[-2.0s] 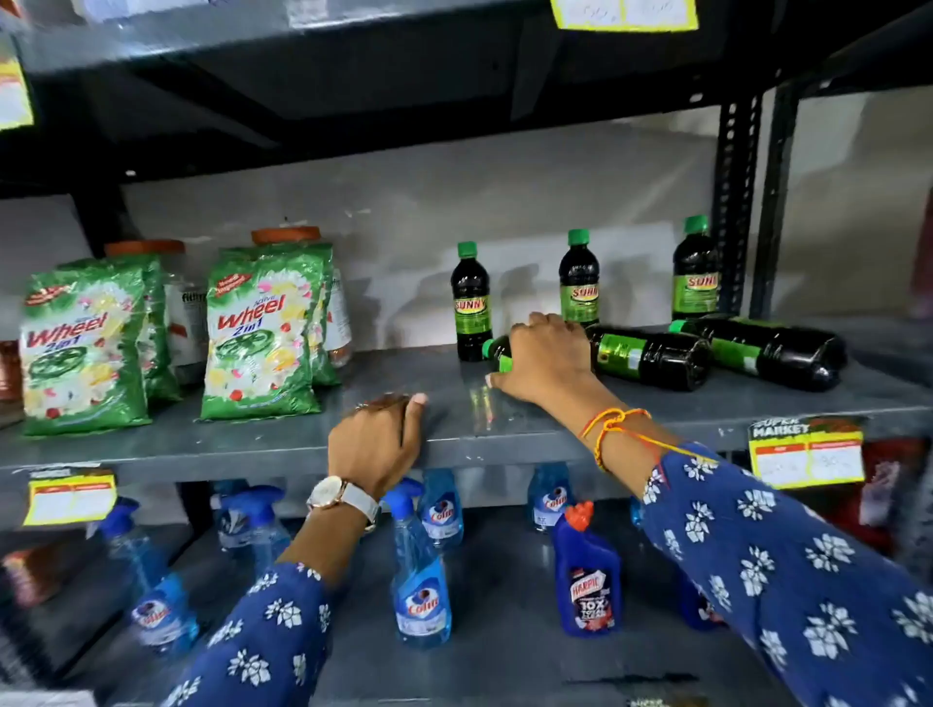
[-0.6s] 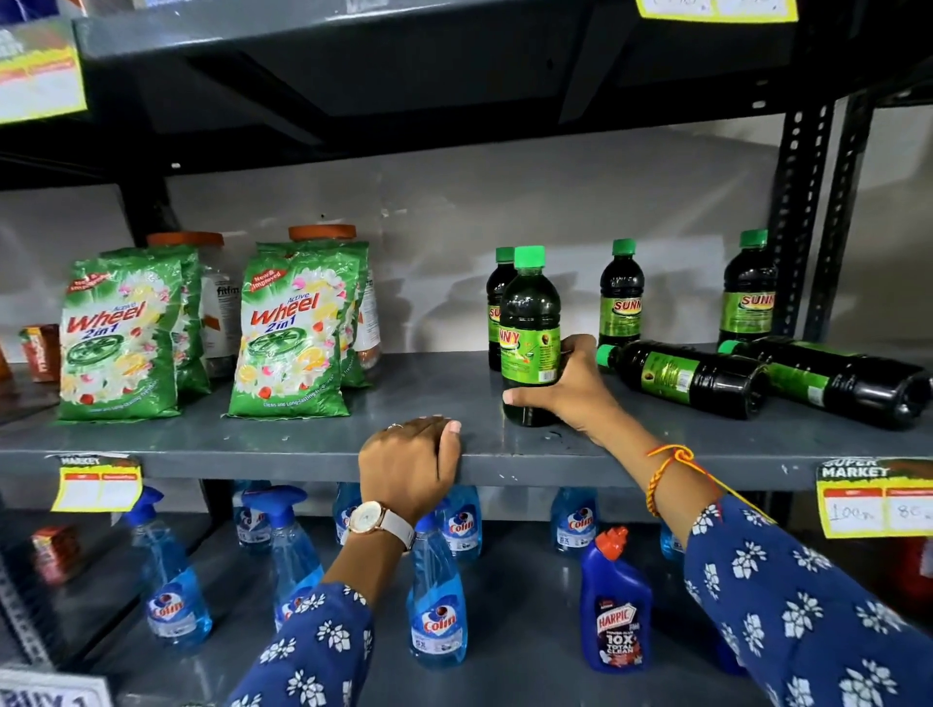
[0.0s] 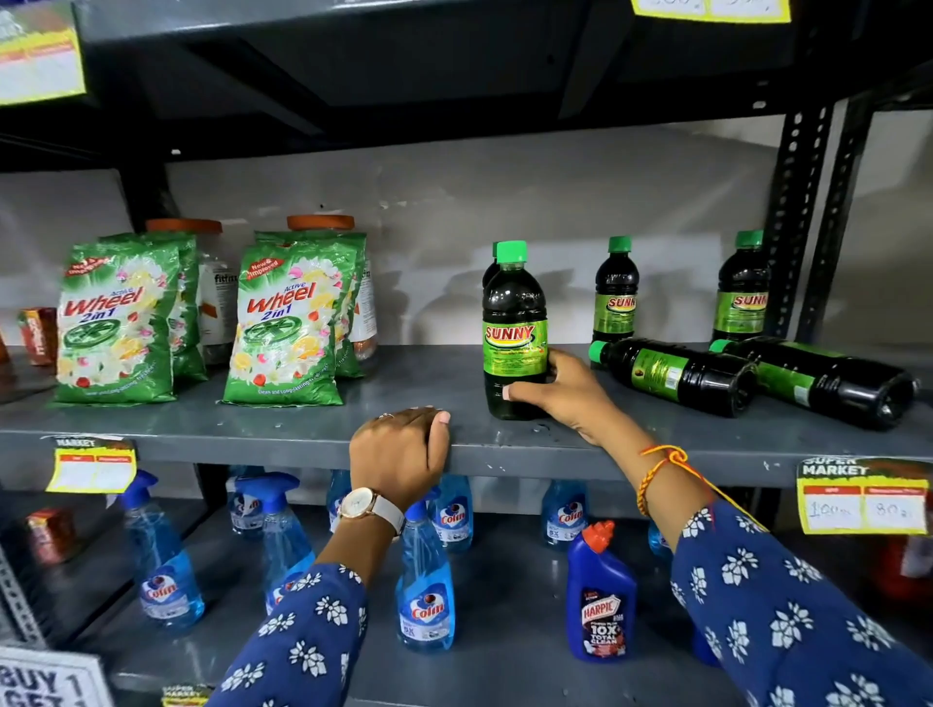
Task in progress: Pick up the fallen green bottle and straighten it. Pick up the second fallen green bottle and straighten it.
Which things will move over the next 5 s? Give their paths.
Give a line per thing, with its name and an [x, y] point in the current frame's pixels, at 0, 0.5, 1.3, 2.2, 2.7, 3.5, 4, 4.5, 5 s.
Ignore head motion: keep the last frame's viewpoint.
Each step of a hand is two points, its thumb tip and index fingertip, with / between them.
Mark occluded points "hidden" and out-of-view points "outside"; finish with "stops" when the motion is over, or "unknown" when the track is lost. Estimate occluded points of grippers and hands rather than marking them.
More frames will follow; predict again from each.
dark Sunny bottle with green cap: [675, 375] [675, 375] [671, 371] [666, 332] [674, 336] [667, 333] [693, 344] stops
left hand: [437, 410]/[436, 428] [437, 411]/[434, 437] [643, 401]/[619, 412] [641, 412]/[623, 446] [642, 412]/[622, 445] [639, 409]/[623, 442] [637, 410]/[615, 443] [770, 442]/[751, 396] [881, 441]/[793, 449]
right hand: [500, 393]/[508, 362] [504, 410]/[525, 370] [651, 372]/[688, 334] [667, 334]/[665, 351] [655, 371]/[680, 345] [656, 393]/[667, 362] [675, 413]/[689, 394] [761, 381]/[783, 325] [788, 403]/[828, 361]

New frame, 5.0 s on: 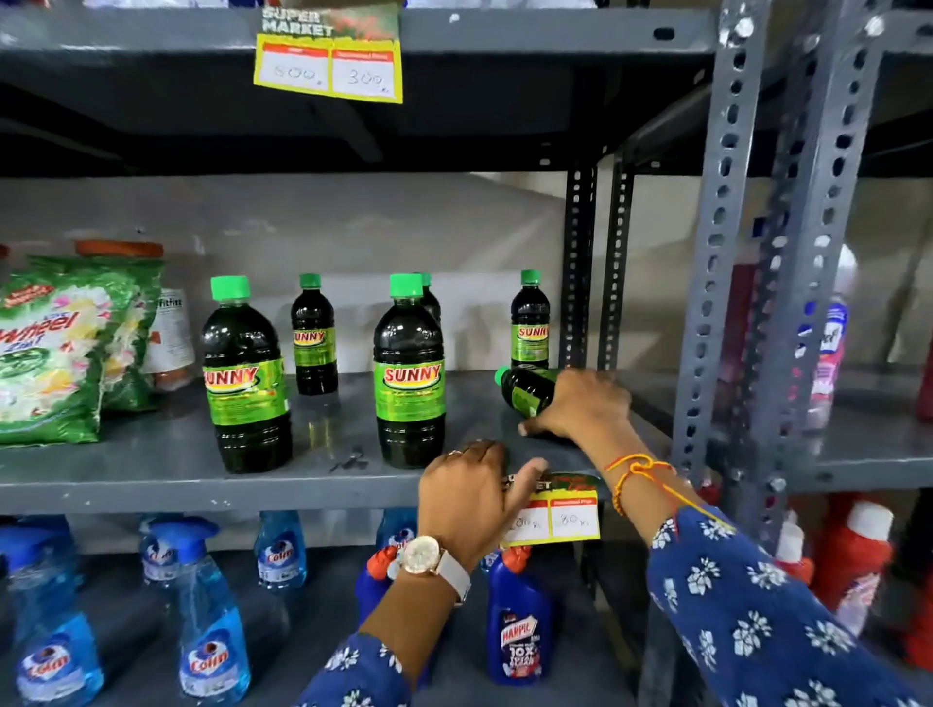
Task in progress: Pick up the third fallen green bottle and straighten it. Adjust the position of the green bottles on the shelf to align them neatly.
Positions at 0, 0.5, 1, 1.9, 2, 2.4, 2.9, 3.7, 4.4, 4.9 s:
dark Sunny bottle with green cap: [551, 396] [554, 358] [560, 361] [558, 361] [557, 361] [564, 369] stops
left hand: [538, 458]/[503, 468] [512, 436]/[485, 476] [514, 437]/[491, 462] [505, 457]/[484, 475] [504, 456]/[483, 475] [499, 461]/[483, 485] [508, 441]/[488, 460] [298, 434]/[216, 414] [299, 435]/[207, 406] [450, 398]/[354, 360]
right hand: [522, 425]/[563, 386] [541, 382]/[551, 375] [542, 407]/[573, 373] [543, 406]/[560, 375] [542, 405]/[560, 373] [554, 419]/[574, 379] [555, 424]/[570, 384] [376, 448]/[448, 399] [368, 448]/[456, 382] [542, 407]/[605, 375]

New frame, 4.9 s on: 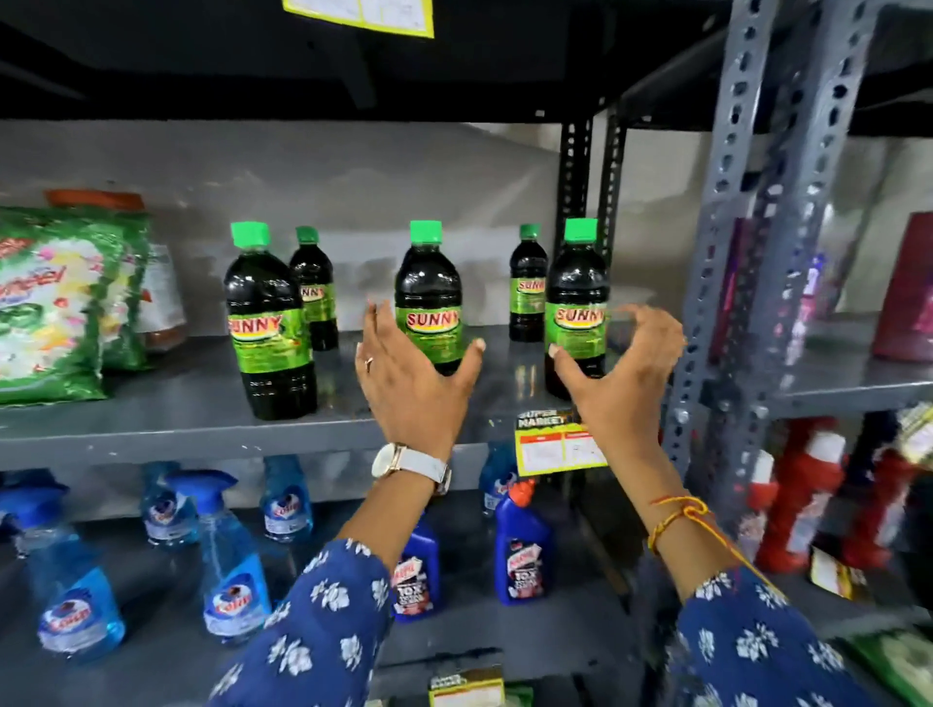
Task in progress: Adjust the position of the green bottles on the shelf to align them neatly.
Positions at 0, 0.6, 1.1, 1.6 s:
left hand: [473, 341]/[379, 306] [468, 387]/[396, 365] [469, 384]/[408, 380] [481, 382]/[409, 376]
right hand: [560, 347]/[618, 315] [553, 374]/[577, 358] stops

